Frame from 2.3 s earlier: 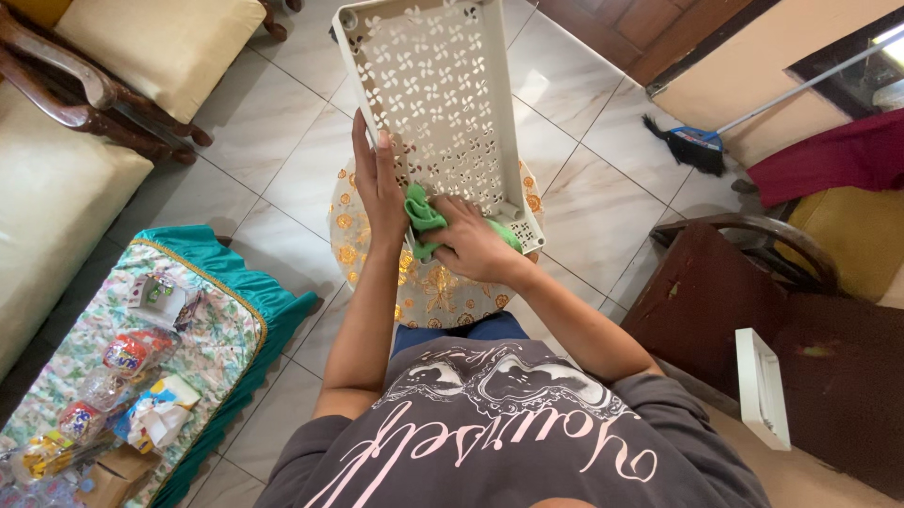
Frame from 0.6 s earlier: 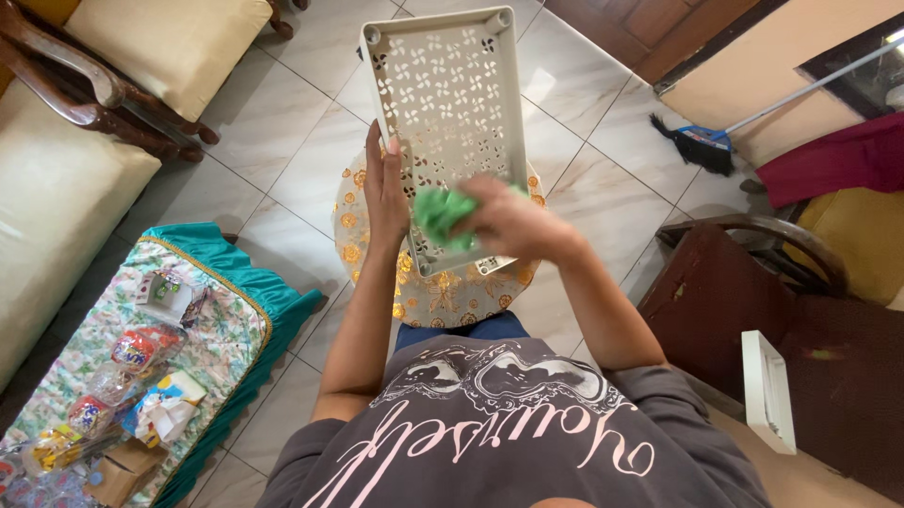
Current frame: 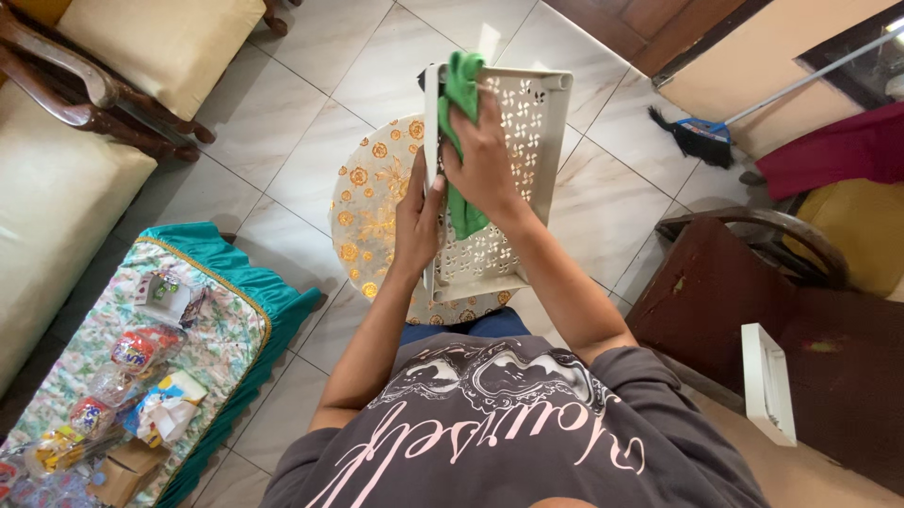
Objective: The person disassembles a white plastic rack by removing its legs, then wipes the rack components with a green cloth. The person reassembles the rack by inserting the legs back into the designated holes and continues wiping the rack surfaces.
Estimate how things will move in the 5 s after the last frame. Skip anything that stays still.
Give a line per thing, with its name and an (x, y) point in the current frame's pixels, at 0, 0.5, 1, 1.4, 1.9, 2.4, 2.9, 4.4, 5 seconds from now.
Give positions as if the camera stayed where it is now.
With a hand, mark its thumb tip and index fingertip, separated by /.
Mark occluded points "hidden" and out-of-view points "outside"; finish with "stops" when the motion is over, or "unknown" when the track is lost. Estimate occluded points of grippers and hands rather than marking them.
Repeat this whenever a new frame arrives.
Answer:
white perforated rack tray with black wheels: (497, 190) (462, 162) (461, 179) (494, 196) (456, 179) (458, 191) (466, 205) (457, 208) (461, 228)
green cloth: (460, 113) (429, 197) (496, 110) (438, 116) (415, 184) (458, 177) (455, 122) (504, 144) (460, 179)
left hand: (439, 181)/(423, 148) (402, 169)/(390, 139) (414, 172)/(398, 143) (423, 184)/(410, 152) (399, 183)/(386, 154) (395, 184)/(381, 157) (416, 196)/(402, 163) (420, 194)/(397, 171) (445, 206)/(410, 174)
right hand: (449, 142)/(450, 105) (437, 235)/(424, 223) (485, 125)/(485, 99) (433, 151)/(430, 129) (443, 209)/(426, 208) (465, 168)/(456, 123) (450, 106)/(449, 49) (508, 79)/(526, 93) (453, 129)/(454, 143)

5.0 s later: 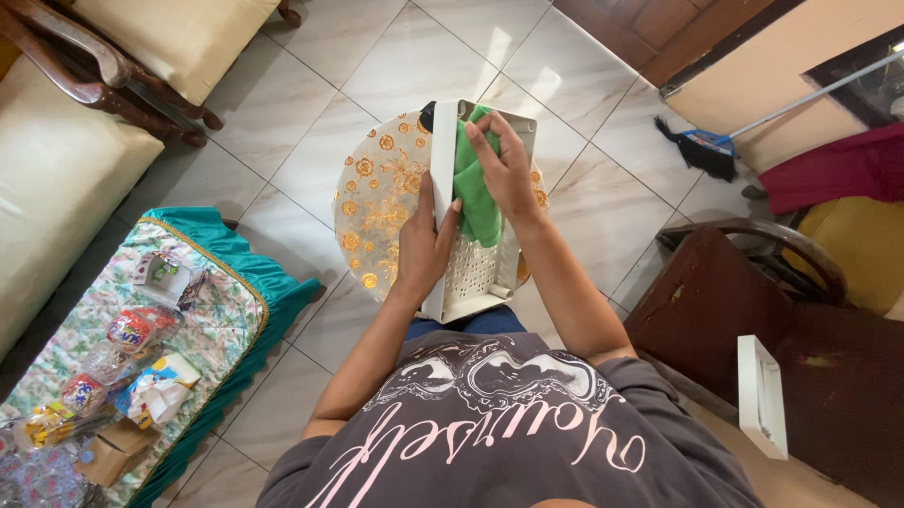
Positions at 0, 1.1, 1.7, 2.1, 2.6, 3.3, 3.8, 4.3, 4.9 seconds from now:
white perforated rack tray with black wheels: (472, 226) (469, 202) (475, 209) (461, 196) (428, 174) (438, 188) (422, 166) (428, 170) (430, 185)
green cloth: (475, 176) (513, 117) (518, 126) (501, 111) (456, 199) (480, 107) (483, 213) (452, 245) (527, 115)
left hand: (458, 203)/(424, 169) (447, 193)/(413, 163) (453, 197)/(420, 161) (430, 194)/(405, 158) (390, 178)/(366, 146) (405, 177)/(382, 152) (378, 167)/(362, 142) (381, 166)/(366, 138) (399, 175)/(373, 146)
right hand: (471, 126)/(471, 140) (515, 130)/(525, 117) (463, 139)/(463, 123) (487, 136)/(490, 99) (468, 217)/(462, 190) (467, 131)/(490, 93) (455, 226)/(444, 204) (453, 258)/(443, 236) (478, 143)/(466, 130)

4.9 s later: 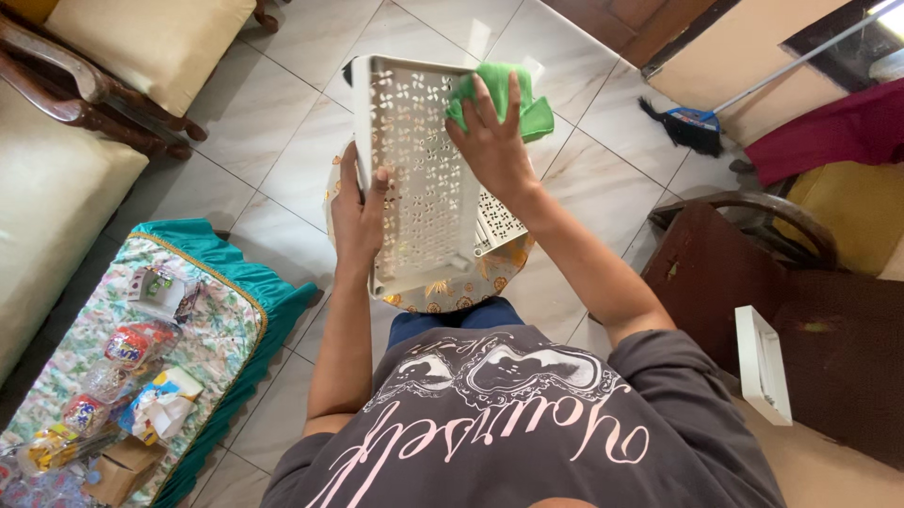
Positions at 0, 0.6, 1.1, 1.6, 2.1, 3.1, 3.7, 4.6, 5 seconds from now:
white perforated rack tray with black wheels: (415, 178) (406, 171) (390, 146) (409, 146) (419, 151) (409, 185) (423, 210) (401, 198) (409, 196)
green cloth: (508, 102) (500, 188) (527, 235) (500, 150) (485, 169) (480, 217) (434, 143) (433, 164) (467, 138)
left hand: (384, 170)/(356, 143) (368, 165)/(347, 145) (340, 155)/(320, 133) (346, 165)/(339, 139) (411, 153)/(394, 134) (394, 134)/(383, 129) (412, 181)/(419, 149) (429, 198)/(402, 182) (432, 213)/(404, 204)
right hand: (462, 133)/(448, 121) (457, 229)/(448, 221) (512, 209)/(499, 197) (475, 166)/(499, 128) (468, 191)/(490, 153) (473, 252)/(470, 233) (424, 175)/(431, 167) (444, 192)/(434, 176) (454, 148)/(450, 134)

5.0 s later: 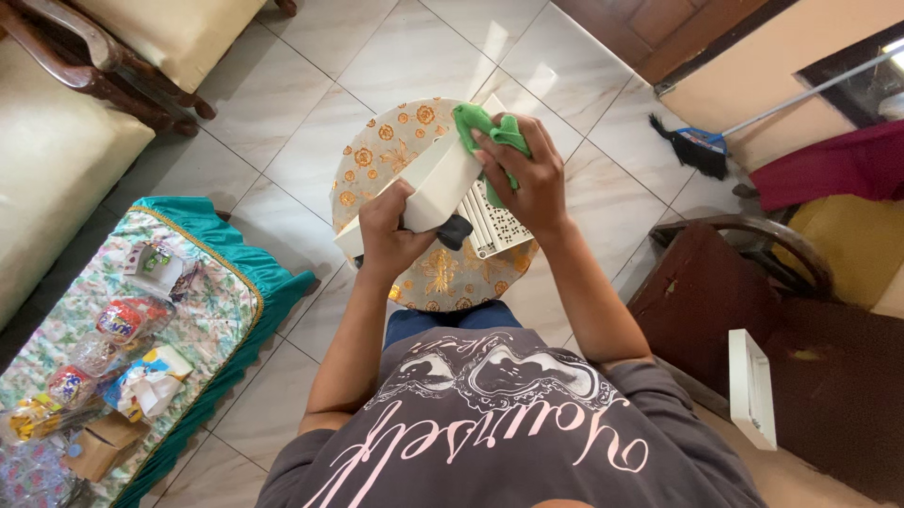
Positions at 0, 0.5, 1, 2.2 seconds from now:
white perforated rack tray with black wheels: (424, 190) (440, 181) (440, 192) (413, 167)
green cloth: (489, 138) (544, 168) (510, 133) (507, 166)
left hand: (445, 210)/(418, 199) (438, 219)/(413, 204) (435, 212)/(401, 209) (363, 188)/(316, 170)
right hand: (474, 147)/(471, 132) (551, 100)/(551, 97) (498, 164)/(494, 142) (522, 120)/(495, 105)

